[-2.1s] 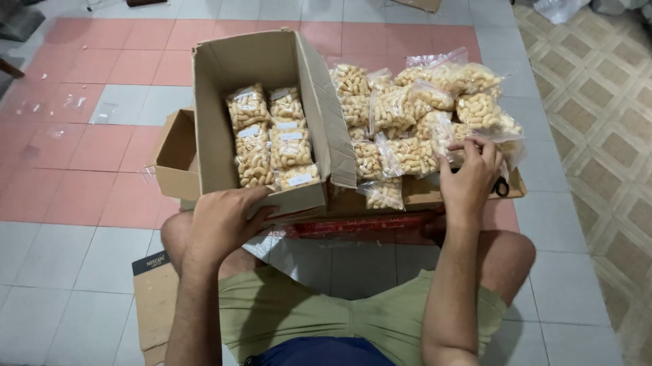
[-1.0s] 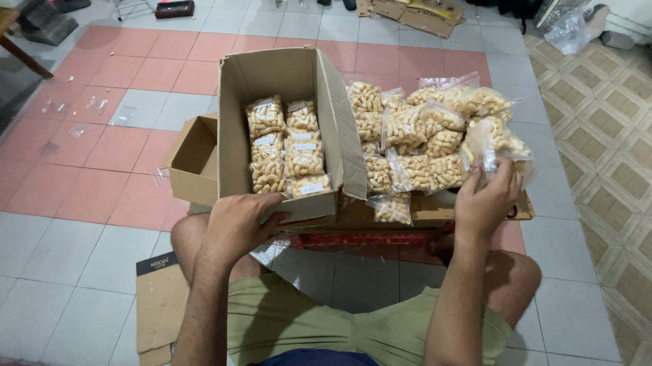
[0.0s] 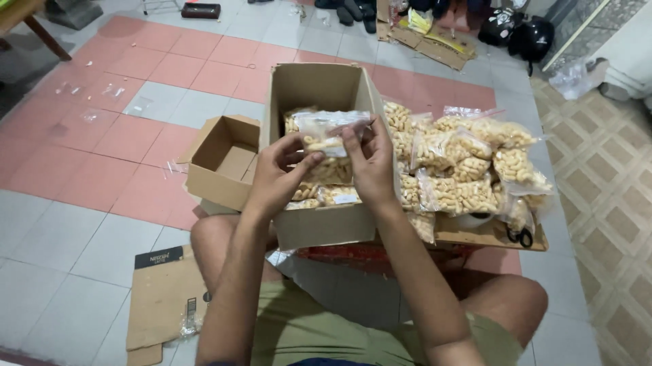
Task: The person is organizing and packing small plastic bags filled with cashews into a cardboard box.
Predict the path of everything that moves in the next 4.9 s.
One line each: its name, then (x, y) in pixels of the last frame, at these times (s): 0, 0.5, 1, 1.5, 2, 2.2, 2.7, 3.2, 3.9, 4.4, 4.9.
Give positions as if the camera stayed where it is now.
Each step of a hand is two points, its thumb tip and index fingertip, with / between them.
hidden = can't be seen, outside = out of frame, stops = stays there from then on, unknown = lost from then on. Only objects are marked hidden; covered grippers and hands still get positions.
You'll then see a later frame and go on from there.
clear bag of cashews: (330, 147) (320, 139) (327, 143) stops
right hand: (342, 130)/(351, 131) (334, 132)/(330, 125) (339, 141)/(332, 132) (339, 142)/(330, 133) (336, 143)/(329, 134) (338, 145)/(331, 131) (336, 143)/(328, 139) (336, 144)/(330, 143) (337, 149)/(336, 146) (334, 153)/(332, 136) (336, 162)/(333, 136)

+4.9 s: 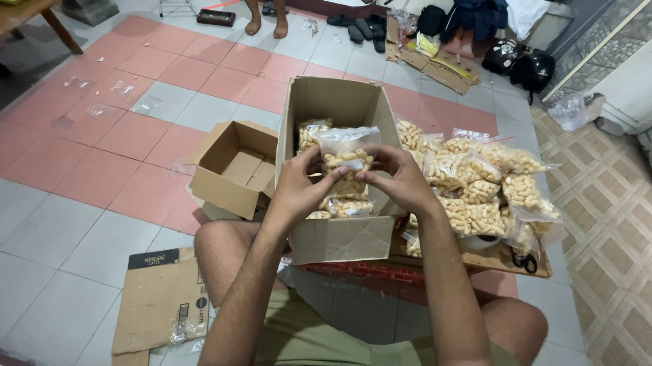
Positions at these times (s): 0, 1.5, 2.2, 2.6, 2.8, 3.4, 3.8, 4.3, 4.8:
large cardboard box: (339, 170) (339, 170) (339, 170) (339, 170) (339, 170) (339, 170) (339, 170) (338, 158) (338, 155)
clear bag of cashews: (347, 160) (347, 165) (348, 165) (349, 169) (350, 173) (354, 164) (352, 167) (325, 170) (321, 202)
left hand: (348, 169)/(335, 160) (338, 157)/(336, 152) (331, 154)/(334, 160) (335, 157)/(337, 161) (343, 158)/(345, 162) (353, 174)/(334, 133) (350, 186)/(335, 154) (325, 236)/(321, 230) (323, 233)/(319, 228)
right hand: (357, 179)/(355, 153) (351, 192)/(351, 138) (351, 191)/(353, 140) (347, 210)/(351, 139) (345, 198)/(349, 146) (346, 183)/(355, 150) (352, 187)/(351, 151) (334, 183)/(333, 160) (324, 202)/(326, 187)

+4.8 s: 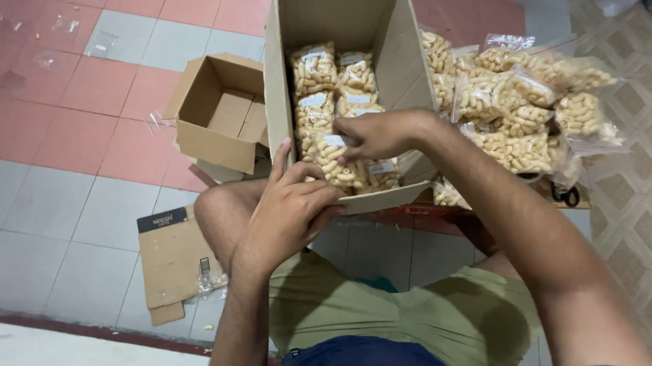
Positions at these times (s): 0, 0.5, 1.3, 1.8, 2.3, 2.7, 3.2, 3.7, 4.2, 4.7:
large cardboard box: (348, 97) (350, 102) (347, 105) (348, 106) (349, 105) (351, 105) (349, 112) (348, 118) stops
clear bag of cashews: (332, 160) (324, 174) (331, 174) stops
clear bag of cashews: (491, 148) (491, 148) (491, 148) (491, 148) (491, 148) (491, 148) (491, 148) (491, 148) (490, 158) (509, 116)
left hand: (343, 206)/(336, 200) (343, 211)/(341, 201) (339, 211)/(337, 199) (339, 212)/(339, 201) (341, 212)/(339, 200) (341, 209)/(338, 200) (345, 217)/(336, 201) (357, 172)/(346, 129) (391, 156)/(391, 123) (398, 152)/(390, 129)
right hand: (338, 163)/(336, 140) (338, 199)/(329, 185) (355, 146)/(342, 133) (372, 141)/(361, 142) (351, 134)/(335, 130) (347, 161)/(325, 143) (359, 157)/(341, 131) (483, 152)/(484, 143) (472, 159)/(480, 158) (559, 107)/(554, 115)

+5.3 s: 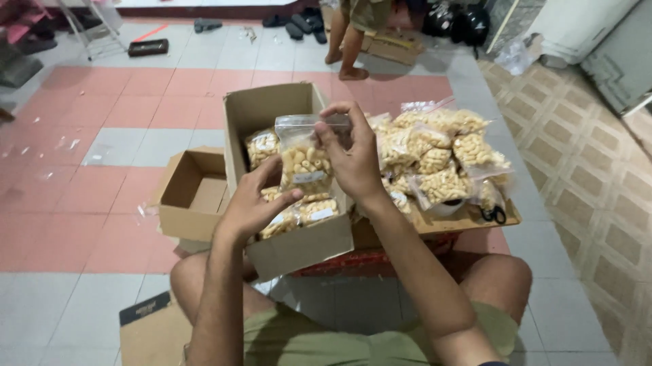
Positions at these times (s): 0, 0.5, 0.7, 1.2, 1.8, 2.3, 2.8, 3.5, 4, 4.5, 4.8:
clear bag of cashews: (308, 158) (295, 146) (292, 150) (291, 153) (286, 149) (287, 151) stops
left hand: (307, 192)/(293, 169) (294, 168)/(284, 152) (289, 166)/(280, 147) (297, 168)/(282, 170) (292, 167)/(279, 157) (284, 162)/(277, 155) stops
right hand: (317, 123)/(322, 113) (298, 150)/(293, 150) (292, 154)/(288, 156) (298, 152)/(295, 157) (300, 149)/(295, 146) (300, 150)/(296, 153) (301, 152)/(296, 148) (301, 155)/(295, 152) (301, 153)/(296, 151) (299, 156)/(295, 152) (300, 156)/(300, 135)

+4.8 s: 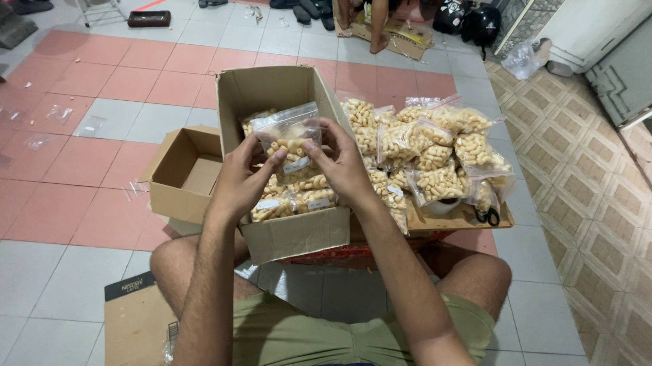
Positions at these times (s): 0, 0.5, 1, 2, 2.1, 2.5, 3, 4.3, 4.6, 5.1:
clear bag of cashews: (290, 141) (292, 144) (289, 144) (279, 145) (280, 147) (277, 151) (281, 155) (247, 153) (252, 166) (261, 184)
left hand: (286, 151)/(280, 141) (291, 151)/(280, 144) (287, 152)/(279, 145) (286, 149)/(281, 147) (282, 153)/(274, 155) (282, 152)/(275, 148) (285, 153)/(269, 114) (235, 149)/(224, 123) (230, 153)/(227, 126) (238, 154)/(240, 135)
right hand: (303, 143)/(304, 122) (306, 145)/(310, 127) (301, 147)/(305, 129) (291, 167)/(286, 126) (287, 173)/(280, 130) (285, 192)/(283, 130) (285, 178)/(295, 141) (264, 174)/(265, 146) (261, 180)/(253, 155) (258, 187)/(266, 176)

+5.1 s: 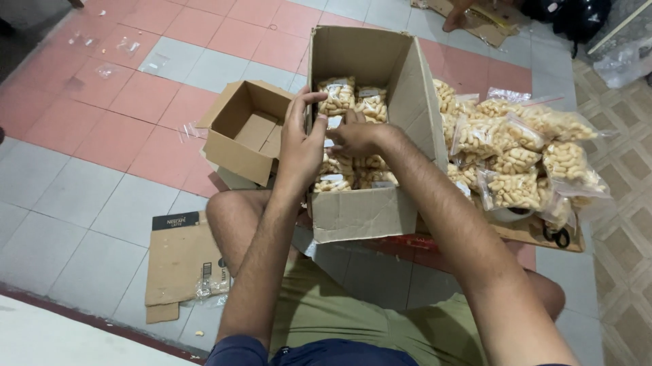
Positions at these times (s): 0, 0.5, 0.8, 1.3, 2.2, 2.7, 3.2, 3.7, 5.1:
clear bag of cashews: (475, 135) (475, 135) (475, 135) (475, 135) (475, 135) (475, 135) (479, 134) (499, 74) (383, 134)
left hand: (322, 117)/(327, 97) (324, 120)/(329, 99) (329, 120)/(332, 100) (331, 121)/(336, 101) (326, 120)/(331, 103) (329, 120)/(336, 106) (329, 117)/(335, 104) (370, 129)/(368, 109) (375, 133)/(364, 141)
right hand: (323, 155)/(330, 144) (332, 146)/(335, 129) (359, 122)/(348, 98) (346, 130)/(335, 94) (384, 174)/(387, 178) (447, 159)/(440, 152) (476, 151)/(497, 126) (516, 107)/(522, 98) (389, 133)/(385, 126)

